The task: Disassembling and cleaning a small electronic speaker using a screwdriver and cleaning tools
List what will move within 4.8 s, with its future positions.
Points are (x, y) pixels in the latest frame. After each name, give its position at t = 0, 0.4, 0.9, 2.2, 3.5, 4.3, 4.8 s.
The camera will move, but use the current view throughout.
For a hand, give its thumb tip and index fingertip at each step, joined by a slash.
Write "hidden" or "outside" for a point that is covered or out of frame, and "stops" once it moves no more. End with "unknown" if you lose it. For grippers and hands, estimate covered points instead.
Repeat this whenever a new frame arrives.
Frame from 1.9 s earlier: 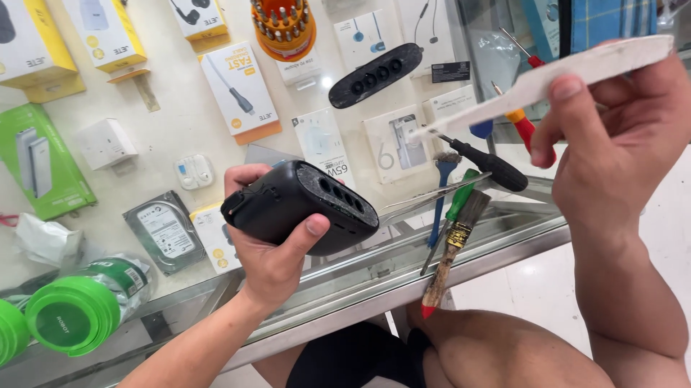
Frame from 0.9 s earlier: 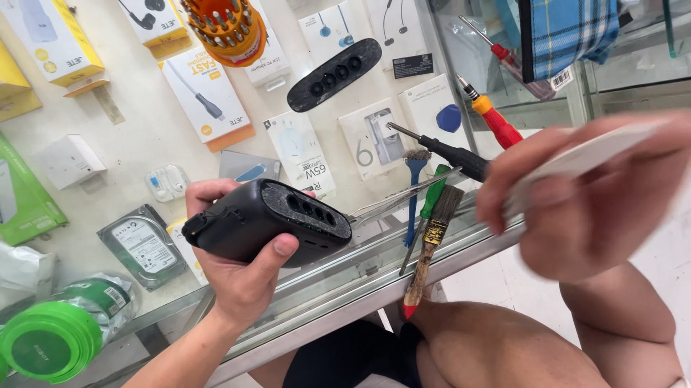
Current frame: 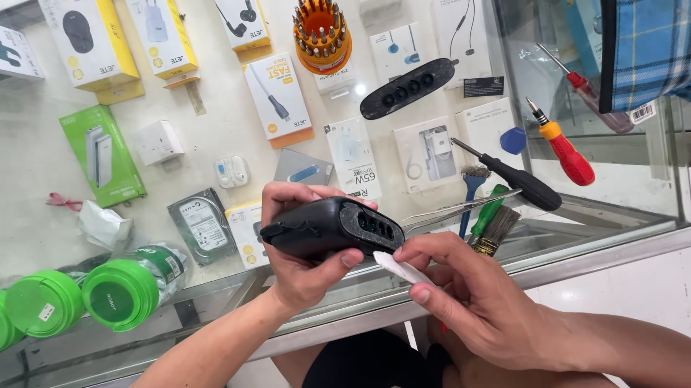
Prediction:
black portable speaker: (333, 228) (336, 253) (329, 264) (335, 257) (321, 240) (322, 248) (315, 224)
white plastic pry knife: (410, 274) (414, 285) (404, 288) (405, 281) (396, 267) (389, 250) (380, 244)
left hand: (357, 256)/(313, 205) (369, 291)/(309, 234) (379, 302)/(302, 244) (375, 300)/(305, 239) (355, 281)/(290, 219) (379, 262)/(281, 243) (361, 242)/(280, 203)
right hand: (417, 287)/(398, 260) (421, 304)/(399, 275) (419, 298)/(399, 292) (422, 293)/(402, 277) (409, 282)/(395, 268) (388, 271)/(389, 255) (387, 258)/(389, 255)

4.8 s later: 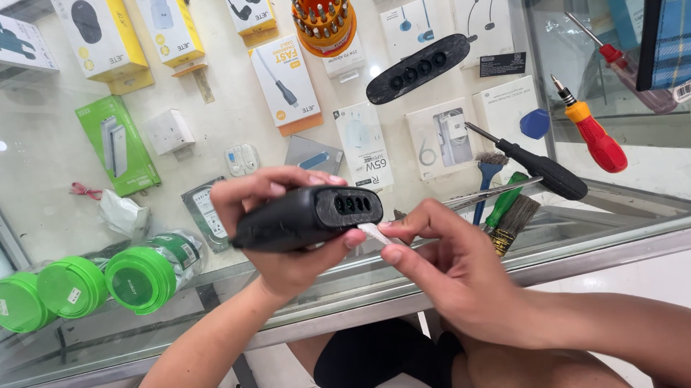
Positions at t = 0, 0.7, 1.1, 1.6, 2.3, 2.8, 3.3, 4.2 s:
black portable speaker: (309, 218) (317, 217) (319, 196) (323, 187) (324, 187) (326, 183) (357, 216) (362, 229)
white plastic pry knife: (380, 237) (480, 180) (571, 21) (565, 35) stops
red and yellow screwdriver: (592, 130) (592, 130) (592, 130) (592, 130) (592, 130) (603, 124) (494, 251) (480, 270)
left hand: (358, 235)/(271, 196) (362, 247)/(278, 196) (339, 229)/(280, 169) (319, 207)/(288, 158) (317, 208)/(288, 157) (308, 207)/(277, 156) (358, 249)/(319, 194) (360, 258)/(312, 217)
right hand: (390, 250)/(391, 247) (492, 205)/(478, 173) (581, 52)/(567, 32) (647, 75)/(640, 77) (589, 120)/(603, 101) (582, 138)/(587, 92) (467, 261)/(449, 224) (446, 272)/(428, 243)

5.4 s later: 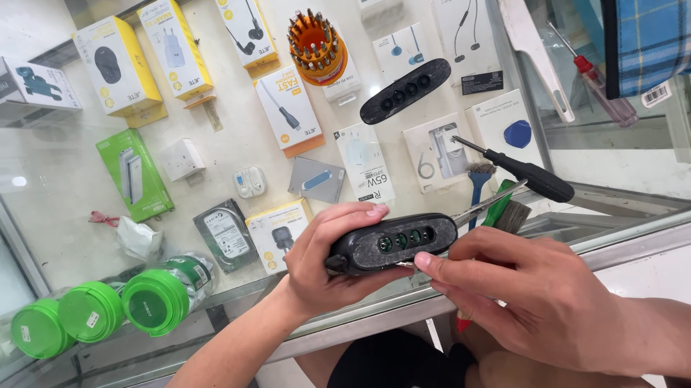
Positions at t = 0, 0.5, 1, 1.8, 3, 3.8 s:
black portable speaker: (393, 244) (394, 244) (386, 231) (373, 220) stops
red and yellow screwdriver: (445, 269) (442, 266) (427, 260) (422, 264) (443, 253) (408, 244)
left hand: (407, 268)/(371, 216) (401, 268)/(372, 222) (394, 256)/(355, 214) (387, 243)/(340, 208) (388, 242)/(339, 213) (385, 240)/(334, 213)
right hand: (453, 282)/(424, 263) (453, 282)/(425, 270) (421, 267)/(406, 254) (412, 260)/(391, 242) (479, 296)/(411, 244) (409, 253)/(400, 238)

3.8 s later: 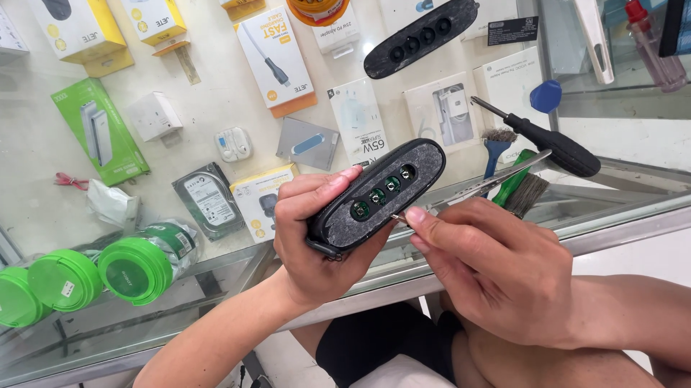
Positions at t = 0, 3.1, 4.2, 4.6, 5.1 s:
black portable speaker: (376, 197) (379, 133) stops

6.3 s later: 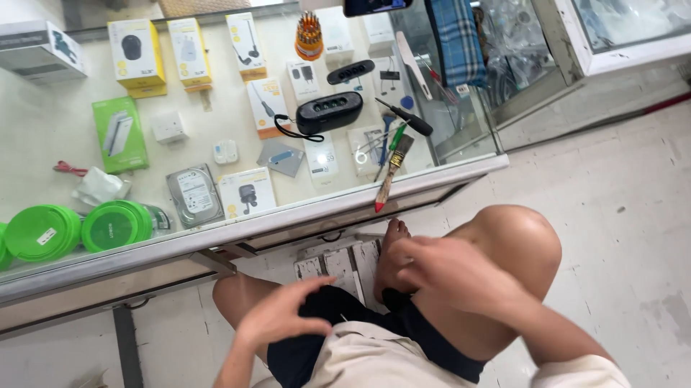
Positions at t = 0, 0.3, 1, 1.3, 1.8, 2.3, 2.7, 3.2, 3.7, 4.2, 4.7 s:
red and yellow screwdriver: hidden (459, 147) (417, 102) (413, 118) (436, 119) (453, 107) (455, 112) (455, 114) (454, 115) (454, 116) (423, 110)
left hand: (328, 323)/(335, 278) (333, 162)/(306, 95) (337, 102)/(312, 49) (307, 82)/(290, 69) (394, 204)/(417, 214) (352, 259)/(344, 243) (351, 239)/(344, 231) (348, 244)/(350, 242) (348, 242)/(347, 241) (346, 239)/(349, 239) (356, 120)/(356, 125)
right hand: (403, 275)/(395, 254) (440, 156)/(420, 143) (418, 112)/(396, 90) (413, 121)/(399, 101) (433, 120)/(429, 110) (452, 108)/(453, 100) (453, 110)/(457, 99) (452, 111)/(458, 103) (452, 112)/(456, 104) (451, 113)/(456, 105) (414, 112)/(414, 98)

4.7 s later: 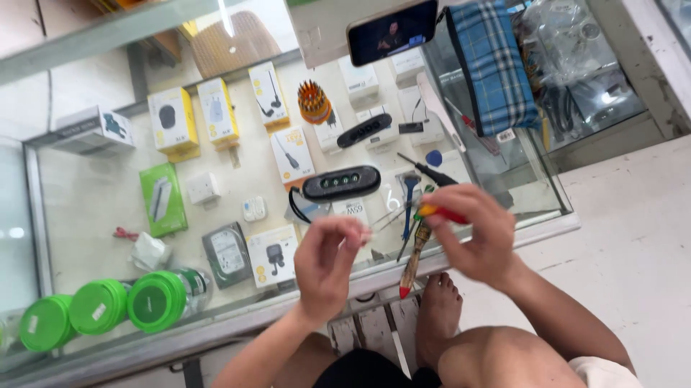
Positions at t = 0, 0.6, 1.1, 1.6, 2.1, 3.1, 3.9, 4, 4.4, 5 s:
black portable speaker: (341, 183) (341, 183) (341, 183) (350, 188) (359, 198) (355, 200) (357, 197) stops
red and yellow screwdriver: (443, 213) (424, 185) (411, 193) (387, 175) (394, 179) (417, 162) (391, 173) (398, 170) (416, 163) (443, 152)
small metal screwdriver bit: (367, 230) (380, 178) (374, 186) hidden hidden hidden hidden hidden hidden hidden
left hand: (354, 240)/(356, 241) (370, 179)/(370, 179) (368, 186)/(368, 179) (343, 205)/(330, 157) (343, 204)/(338, 175) (341, 201)/(336, 173) (347, 196)/(333, 171) (346, 195)/(332, 172) (346, 198)/(334, 176) (351, 199)/(332, 171)
right hand: (431, 214)/(430, 198) (419, 188)/(411, 174) (398, 197)/(393, 180) (392, 179)/(385, 166) (387, 184)/(382, 179) (397, 171)/(392, 167) (386, 181)/(376, 169) (416, 135)/(403, 140) (421, 72)/(421, 73) (428, 152)/(423, 145)

